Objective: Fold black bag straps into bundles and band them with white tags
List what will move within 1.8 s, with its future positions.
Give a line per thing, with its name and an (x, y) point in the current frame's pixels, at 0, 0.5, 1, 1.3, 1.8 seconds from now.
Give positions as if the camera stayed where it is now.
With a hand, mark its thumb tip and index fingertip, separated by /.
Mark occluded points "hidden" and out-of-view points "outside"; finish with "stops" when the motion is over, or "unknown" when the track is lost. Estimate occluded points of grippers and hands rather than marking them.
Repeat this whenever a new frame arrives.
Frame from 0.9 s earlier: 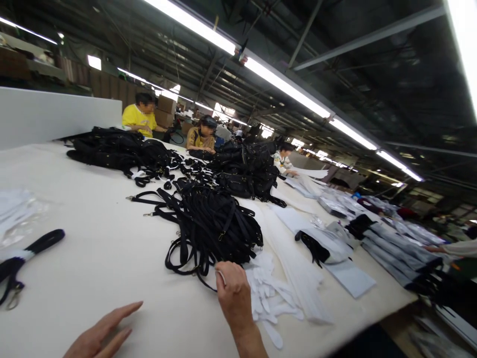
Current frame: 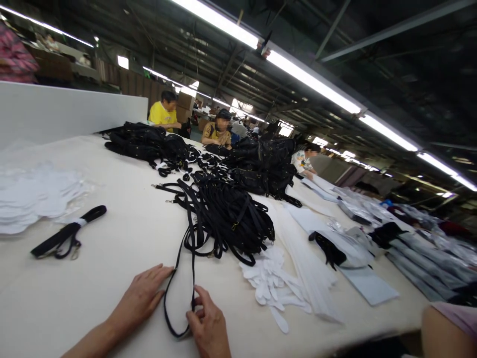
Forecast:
black bag strap: (183, 288) (179, 291) (181, 302) (182, 299) (180, 298)
left hand: (159, 286)/(173, 269) (156, 288)/(160, 288) (164, 344)/(169, 334) outside/(183, 349) outside/(189, 353)
right hand: (193, 316)/(191, 288) (195, 309)/(197, 288) (195, 321)/(197, 300) outside/(187, 316) outside/(188, 317)

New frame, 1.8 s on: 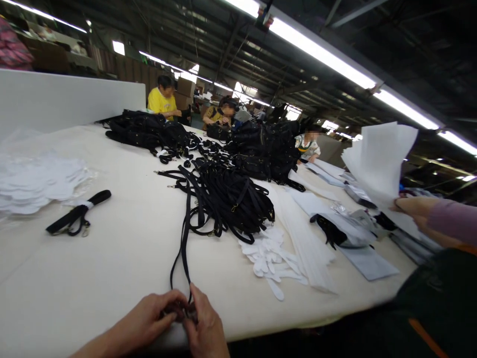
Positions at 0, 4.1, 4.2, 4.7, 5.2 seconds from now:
black bag strap: (183, 268) (182, 309) (173, 304) (145, 310) (124, 337)
right hand: (192, 321)/(190, 285) (324, 355)/(307, 339) (308, 329)/(294, 317) (250, 265)/(242, 264) (221, 263)/(216, 264)

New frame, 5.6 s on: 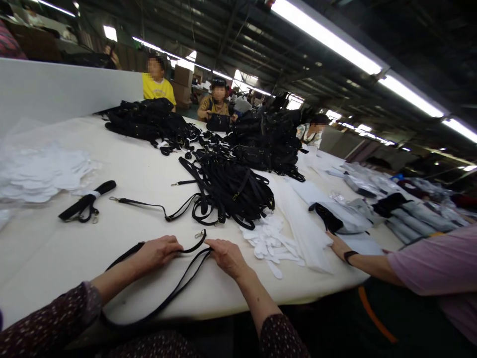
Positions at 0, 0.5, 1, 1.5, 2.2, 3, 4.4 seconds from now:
black bag strap: (160, 301) (158, 295) (162, 289) (153, 249) (157, 253) (168, 246) (152, 254)
left hand: (176, 251)/(184, 251) (178, 250)/(184, 253) (182, 262)/(186, 245) (178, 259)/(185, 255) (180, 260)/(182, 260) (169, 245)/(175, 246) (144, 249)/(153, 242)
right hand: (213, 251)/(205, 241) (212, 239)/(198, 232) (214, 239)/(209, 240) (217, 244)/(211, 238) (224, 244)/(217, 235) (192, 259)/(182, 256) (168, 254)/(169, 254)

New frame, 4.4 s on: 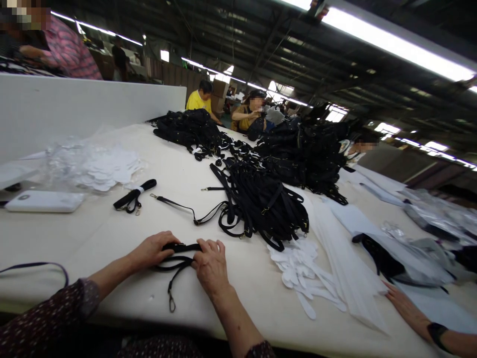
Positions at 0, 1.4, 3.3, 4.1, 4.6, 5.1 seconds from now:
black bag strap: (179, 257) (181, 254) hidden hidden hidden (215, 248)
white tag: hidden hidden (310, 293) (303, 244) (270, 238) (235, 274)
right hand: (192, 260)/(193, 260) (189, 260)/(190, 247) (311, 293)/(303, 286) (305, 250)/(300, 247) (283, 249)/(276, 254) (228, 253)/(226, 249)

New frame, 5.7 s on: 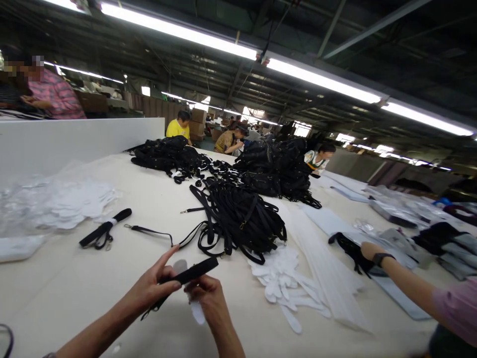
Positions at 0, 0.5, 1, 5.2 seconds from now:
black bag strap: (186, 275) (184, 283) (176, 289) hidden
white tag: (191, 295) (188, 318) (176, 300) hidden
left hand: (179, 280)/(177, 246) (174, 289)/(184, 277) (163, 291)/(174, 281) unknown
right hand: (193, 292)/(186, 290) (185, 302)/(187, 289) (180, 314)/(172, 302) (280, 258)/(280, 281)

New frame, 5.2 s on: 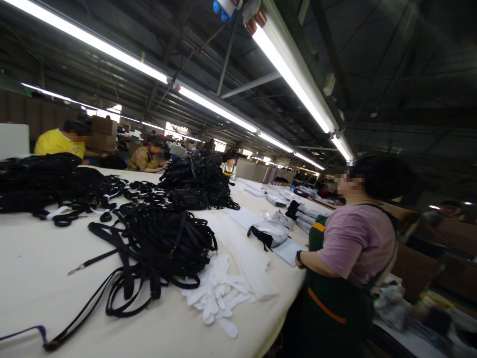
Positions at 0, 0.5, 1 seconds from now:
right hand: (207, 268)/(209, 292) (171, 325)/(182, 356) outside

